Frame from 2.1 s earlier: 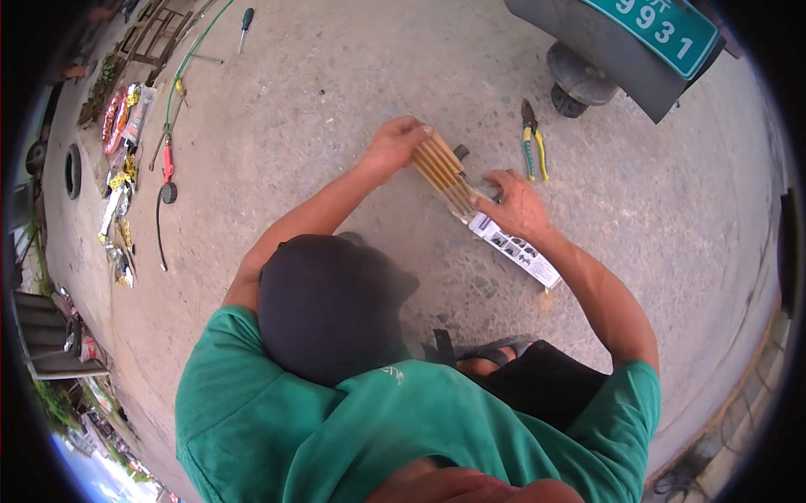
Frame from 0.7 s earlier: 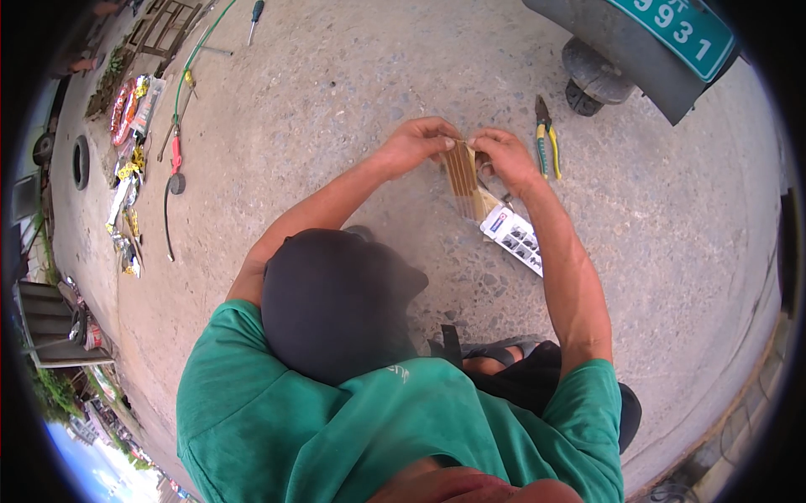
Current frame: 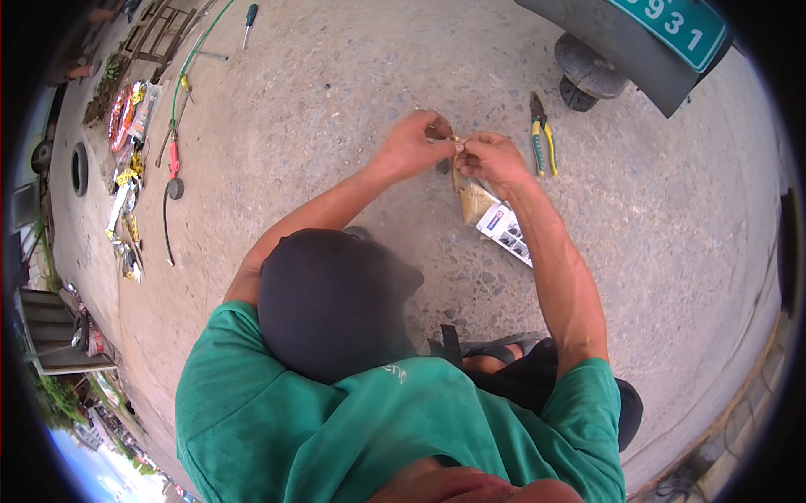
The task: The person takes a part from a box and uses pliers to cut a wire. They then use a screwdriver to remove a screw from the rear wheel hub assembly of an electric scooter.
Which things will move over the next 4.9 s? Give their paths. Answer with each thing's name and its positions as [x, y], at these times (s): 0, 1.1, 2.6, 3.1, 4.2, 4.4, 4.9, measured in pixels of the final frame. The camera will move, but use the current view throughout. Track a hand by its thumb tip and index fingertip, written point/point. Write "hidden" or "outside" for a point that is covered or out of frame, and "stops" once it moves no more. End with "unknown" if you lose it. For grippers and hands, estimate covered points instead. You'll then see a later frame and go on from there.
pack of brown tire plug strips in clear wrap: [462, 180] [453, 176] [450, 169] [454, 171] [450, 160] [449, 165] [457, 171]
white printed tire plug box: [510, 236] [510, 236] [510, 236] [510, 236] [510, 236] [516, 230] [533, 245]
single brown tire plug strip: hidden hidden [430, 150] [429, 177] [451, 105] [463, 110] [478, 100]
left hand: [451, 143]/[445, 134] [434, 150]/[434, 142] [423, 153]/[427, 144] [420, 188]/[417, 182] [430, 129]/[429, 127] [439, 122]/[438, 117] [461, 114]/[454, 108]
right hand: [461, 141]/[460, 146] [455, 138]/[443, 129] [451, 142]/[446, 146] [453, 136]/[449, 144] [472, 197]/[476, 165] [479, 237]/[494, 186] [484, 235]/[502, 195]

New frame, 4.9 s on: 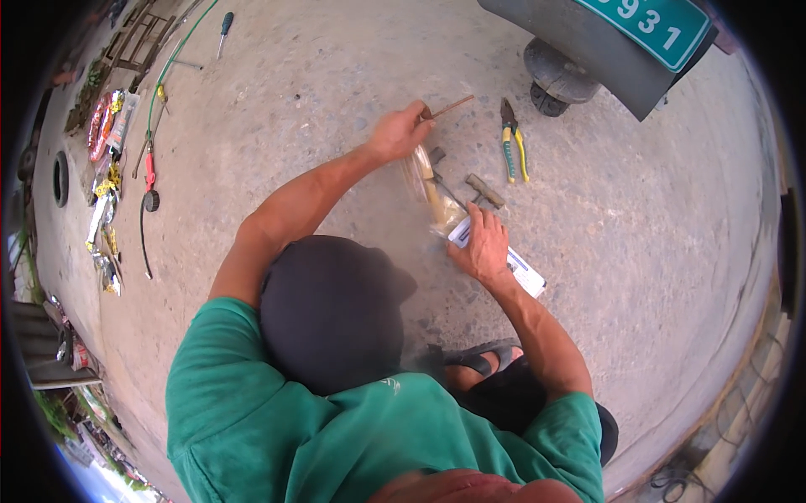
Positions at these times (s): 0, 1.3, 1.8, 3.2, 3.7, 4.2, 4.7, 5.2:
pack of brown tire plug strips in clear wrap: [427, 180] [420, 191] [407, 181] [474, 274] stops
white printed tire plug box: [499, 257] [481, 251] [454, 233] [411, 230] stops
single brown tire plug strip: [448, 107] [418, 131] [407, 120] [401, 130] [406, 127] [392, 102] [382, 85] [395, 145]
black T-handle plug insertion tool: [437, 171] [437, 171] [437, 171] [437, 171] [428, 171] [401, 165] [450, 135] [475, 163]
left hand: [431, 122]/[424, 116] [409, 148]/[403, 149] [397, 139]/[391, 138] [385, 155]/[387, 157] [387, 155]/[386, 157] [373, 128]/[368, 133] [352, 103]/[351, 104] [365, 141]/[359, 141]
right hand: [455, 243]/[474, 202] [458, 249]/[477, 211] [431, 232]/[454, 190] [430, 206]/[434, 198] [447, 186]/[452, 182] [429, 175]/[418, 167] [441, 158]/[430, 149] [475, 134]/[471, 137]

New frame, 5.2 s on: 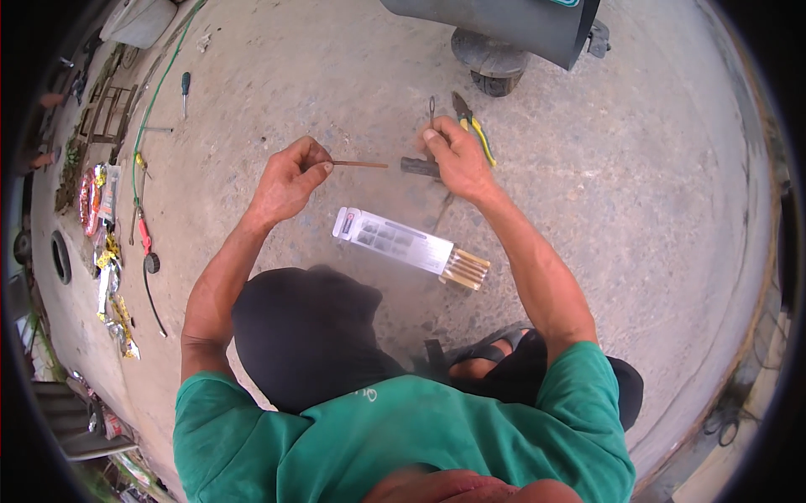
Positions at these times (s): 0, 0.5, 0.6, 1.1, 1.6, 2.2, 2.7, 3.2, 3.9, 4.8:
single brown tire plug strip: [354, 163] [395, 199] [394, 199] [371, 181] [377, 170] [378, 172] [370, 156] [380, 148] [377, 153] [361, 158]
black T-handle plug insertion tool: [426, 161] [407, 177] [407, 177] [392, 177] [397, 180] [408, 182] [400, 181] [399, 193] [401, 201] [393, 196]
left hand: [326, 167]/[321, 168] [377, 184]/[378, 175] [381, 183]/[379, 175] [375, 163]/[376, 159] [376, 175]/[375, 168] [377, 177]/[378, 172] [370, 164]/[365, 162] [382, 156]/[377, 153] [376, 159]/[373, 153] [373, 159]/[373, 154]
right hand: [426, 134]/[424, 138] [396, 181]/[397, 172] [396, 181]/[397, 175] [385, 162]/[386, 162] [391, 168]/[392, 167] [391, 172]/[393, 168] [392, 165]/[393, 165] [392, 160]/[391, 173] [390, 169]/[386, 167] [384, 173]/[381, 168]

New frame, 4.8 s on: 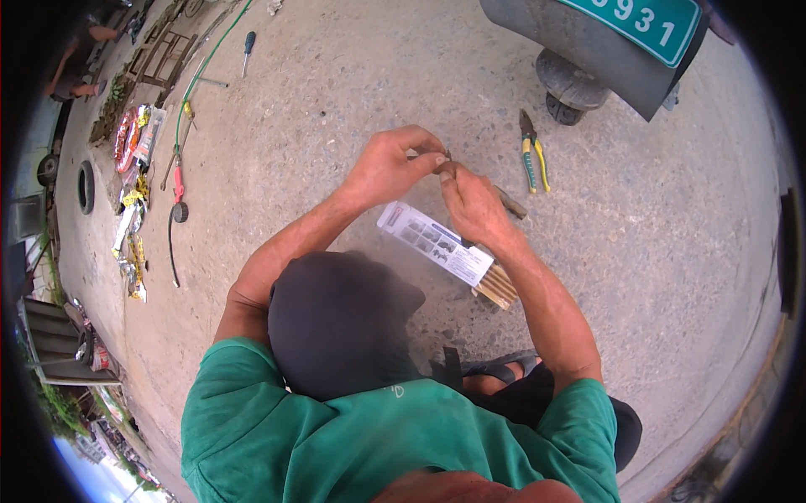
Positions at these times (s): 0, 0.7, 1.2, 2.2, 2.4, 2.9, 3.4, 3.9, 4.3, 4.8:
single brown tire plug strip: [427, 156] [435, 166] [436, 168] [438, 175] [438, 176] [434, 188] [436, 185] [436, 191] [440, 179] [479, 170]
black T-handle plug insertion tool: [455, 201] [455, 230] [459, 232] [466, 231] [466, 233] [461, 246] [461, 242] [458, 250] [443, 239] [455, 227]
left hand: [439, 160]/[440, 154] [437, 166]/[441, 161] [437, 171]/[438, 170] [433, 175]/[436, 172] [436, 175]/[439, 172] [434, 186]/[434, 187] [431, 191]/[434, 181] [430, 193]/[430, 189] [433, 181]/[434, 172] [439, 178]/[441, 166]
right hand: [446, 176]/[442, 169] [440, 191]/[433, 182] [442, 191]/[436, 184] [445, 183]/[437, 201] [445, 180]/[440, 200] [433, 201]/[431, 217] [438, 195]/[437, 201] [435, 203]/[435, 207] [437, 194]/[441, 191] [443, 185]/[445, 193]

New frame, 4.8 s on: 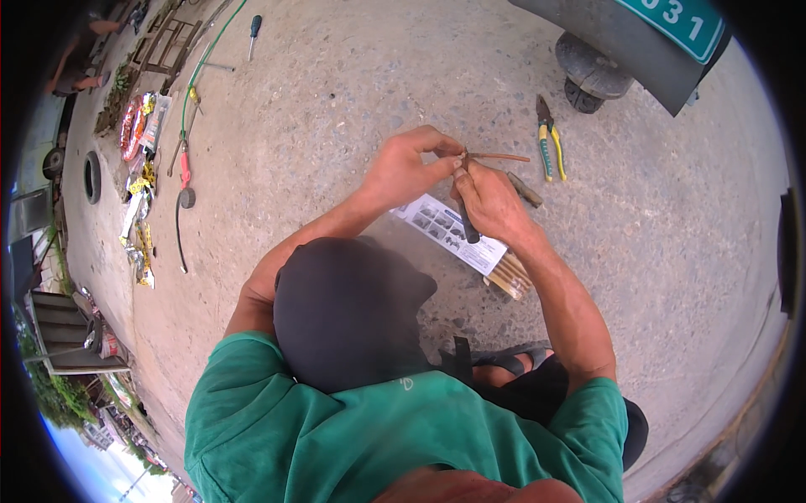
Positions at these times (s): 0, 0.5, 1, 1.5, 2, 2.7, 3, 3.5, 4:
single brown tire plug strip: [495, 156] [490, 163] [497, 156] [491, 166] [492, 150] [487, 151] [483, 141] [490, 138] [491, 145]
black T-handle plug insertion tool: [469, 215] [477, 225] [483, 222] [480, 226] [475, 220] [485, 215] [482, 212] [493, 213] [492, 231]
left hand: [454, 163]/[455, 151] [454, 166]/[455, 166] [451, 163]/[458, 160] [449, 166]/[450, 166] [455, 156]/[451, 159] [460, 158]/[456, 161] [456, 154]/[448, 155] [463, 152]/[458, 155] [458, 165]/[448, 172]
right hand: [458, 171]/[459, 179] [458, 174]/[457, 177] [464, 171]/[456, 187] [460, 175]/[453, 188] [468, 161]/[453, 183] [468, 163]/[458, 185] [473, 154]/[465, 171] [471, 160]/[466, 181] [479, 167]/[474, 192]

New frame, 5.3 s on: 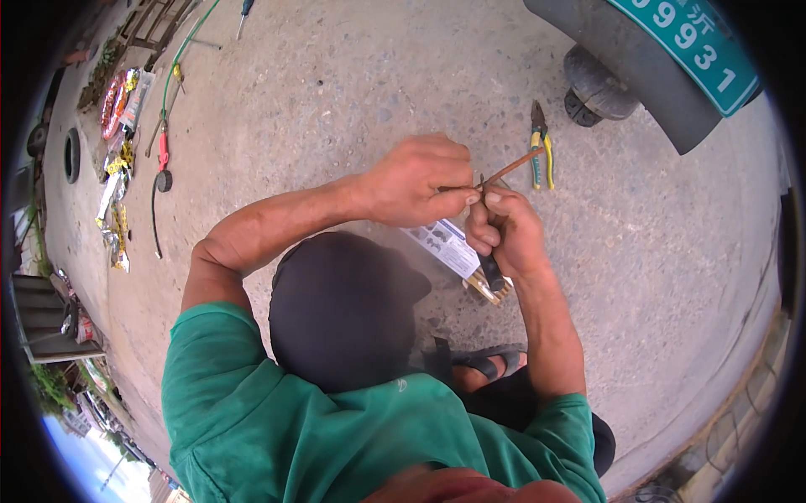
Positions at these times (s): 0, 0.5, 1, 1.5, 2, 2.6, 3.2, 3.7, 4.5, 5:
single brown tire plug strip: [505, 170] [492, 162] [494, 180] [488, 189] [485, 191] [489, 175] [555, 132] [547, 124] [552, 143] [545, 161]
black T-handle plug insertion tool: [490, 254] [489, 242] [485, 258] [486, 262] [492, 260] [500, 252] [503, 187] [487, 164] [492, 189] [493, 198]
left hand: [465, 195]/[454, 191] [460, 194]/[448, 180] [456, 203]/[435, 196] [443, 211]/[419, 202] [439, 215]/[413, 204] [444, 196]/[434, 194] [482, 230]/[494, 186] [487, 191]/[482, 171] [483, 214]/[481, 193] [488, 223]/[485, 202]
right hand: [490, 194]/[481, 216] [473, 188]/[464, 210] [477, 199]/[467, 223] [480, 205]/[470, 227] [487, 204]/[475, 225] [495, 190]/[482, 211] [544, 145]/[523, 140] [541, 152]/[527, 139] [566, 164]/[550, 135] [551, 170]/[541, 149]

